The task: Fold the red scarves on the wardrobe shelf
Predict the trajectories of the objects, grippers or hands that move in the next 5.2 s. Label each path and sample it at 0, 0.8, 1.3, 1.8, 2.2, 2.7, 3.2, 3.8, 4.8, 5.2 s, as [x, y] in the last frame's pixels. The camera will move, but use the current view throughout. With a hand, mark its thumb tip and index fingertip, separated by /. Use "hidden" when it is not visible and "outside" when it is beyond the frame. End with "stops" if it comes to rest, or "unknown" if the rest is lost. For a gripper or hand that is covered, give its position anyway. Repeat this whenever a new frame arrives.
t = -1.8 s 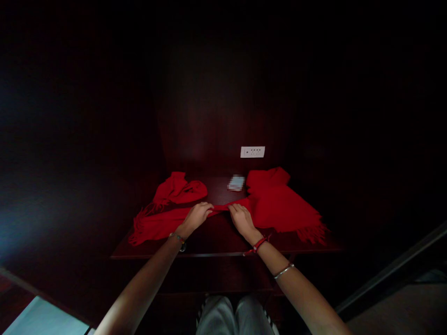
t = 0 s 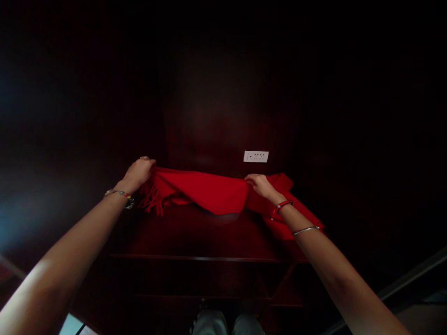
red fringed scarf: [213, 191] [213, 191] [216, 203] [218, 221] [223, 221] [214, 219] [214, 219] [214, 219] [208, 224] [207, 227]
right hand: [250, 180]/[244, 180] [249, 184]/[246, 185] [245, 216]/[242, 216] [233, 228]/[231, 217] [231, 222]/[231, 211] [227, 214]/[232, 206] [224, 214]/[226, 207] [225, 218]/[224, 209] [207, 233]/[205, 235] [207, 240]/[206, 243]

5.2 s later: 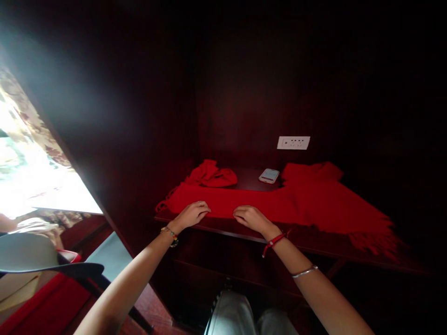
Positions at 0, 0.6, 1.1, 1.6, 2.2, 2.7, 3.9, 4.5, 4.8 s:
left hand: [207, 212]/[213, 213] [181, 196]/[187, 196] [168, 211]/[177, 211] [173, 201]/[178, 201] [165, 206]/[174, 204] unknown
right hand: [235, 217]/[233, 220] [237, 208]/[235, 209] [237, 218]/[235, 220] [237, 213]/[236, 215] [239, 216]/[237, 218] [237, 222]/[230, 215] [244, 226]/[237, 215] [246, 209]/[245, 199] unknown

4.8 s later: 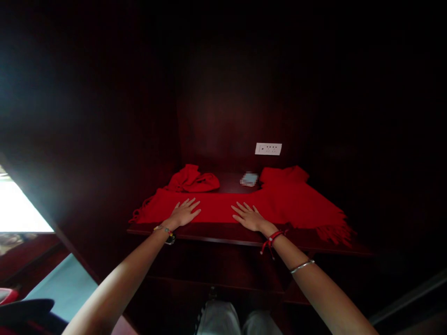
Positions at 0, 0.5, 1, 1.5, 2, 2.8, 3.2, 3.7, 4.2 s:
left hand: [202, 211]/[201, 202] [180, 214]/[195, 209] [183, 209]/[186, 208] [174, 215]/[182, 215] unknown

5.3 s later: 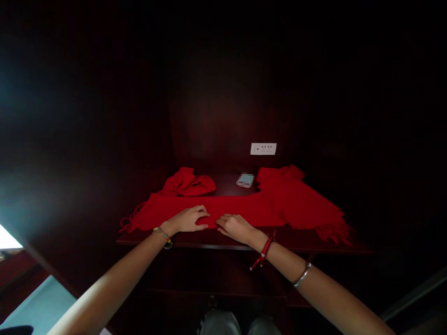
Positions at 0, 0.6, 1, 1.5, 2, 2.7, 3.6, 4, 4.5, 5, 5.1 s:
red fringed scarf: [222, 209] [219, 208] [218, 207] [222, 207] [221, 203] [290, 197] [289, 204] [286, 203] stops
left hand: [206, 226]/[211, 216] [195, 218]/[207, 215] [200, 210]/[204, 210] [213, 197]/[213, 198] [217, 187]/[220, 185] [298, 165]/[300, 163] [255, 201]/[252, 203] [253, 199]/[254, 200] [253, 197]/[253, 199] [250, 195]/[252, 193] [257, 211]/[261, 210]
right hand: [220, 228]/[218, 224] [213, 227]/[214, 223] [214, 218]/[213, 219] [212, 222]/[211, 224] [222, 218]/[216, 213] [337, 186]/[323, 180] [287, 234]/[276, 226] [278, 229]/[278, 231] [277, 232]/[272, 233] [276, 225]/[270, 223] [277, 220]/[270, 215]

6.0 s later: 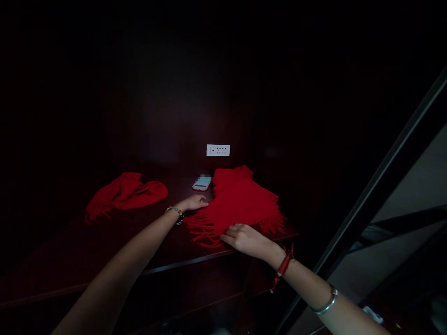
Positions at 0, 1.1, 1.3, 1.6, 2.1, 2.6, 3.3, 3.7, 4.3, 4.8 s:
red fringed scarf: [234, 208] [243, 198] [245, 201] [245, 201] [245, 199] [242, 201] [242, 186] [212, 155] [164, 217] [165, 213]
left hand: [208, 205]/[207, 205] [219, 195]/[221, 200] [225, 191]/[225, 200] unknown
right hand: [229, 240]/[223, 240] [228, 215]/[234, 196] [228, 225]/[233, 196] [239, 229]/[235, 197] [244, 217]/[234, 199] [256, 227]/[245, 209] [253, 188]/[248, 182] [228, 137]/[226, 136] [174, 218]/[173, 201] [164, 219]/[167, 221]

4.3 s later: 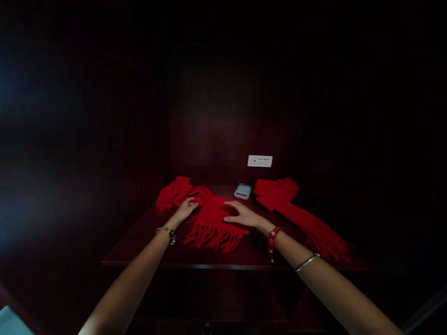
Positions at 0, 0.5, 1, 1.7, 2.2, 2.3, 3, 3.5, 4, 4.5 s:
left hand: [198, 204]/[197, 200] [192, 198]/[195, 198] [207, 212]/[209, 208] [202, 206]/[205, 206] [204, 210]/[206, 202] [204, 211]/[207, 204] [204, 209]/[208, 209] [203, 209]/[207, 209] [205, 210]/[205, 208] [200, 211]/[204, 201]
right hand: [226, 220]/[224, 204] [219, 218]/[219, 221] [242, 231]/[222, 223] [224, 218]/[216, 218] [226, 228]/[219, 226] [226, 226]/[219, 226] [231, 237]/[224, 236] [241, 244]/[236, 248] [202, 221]/[208, 218] [212, 212]/[210, 215]

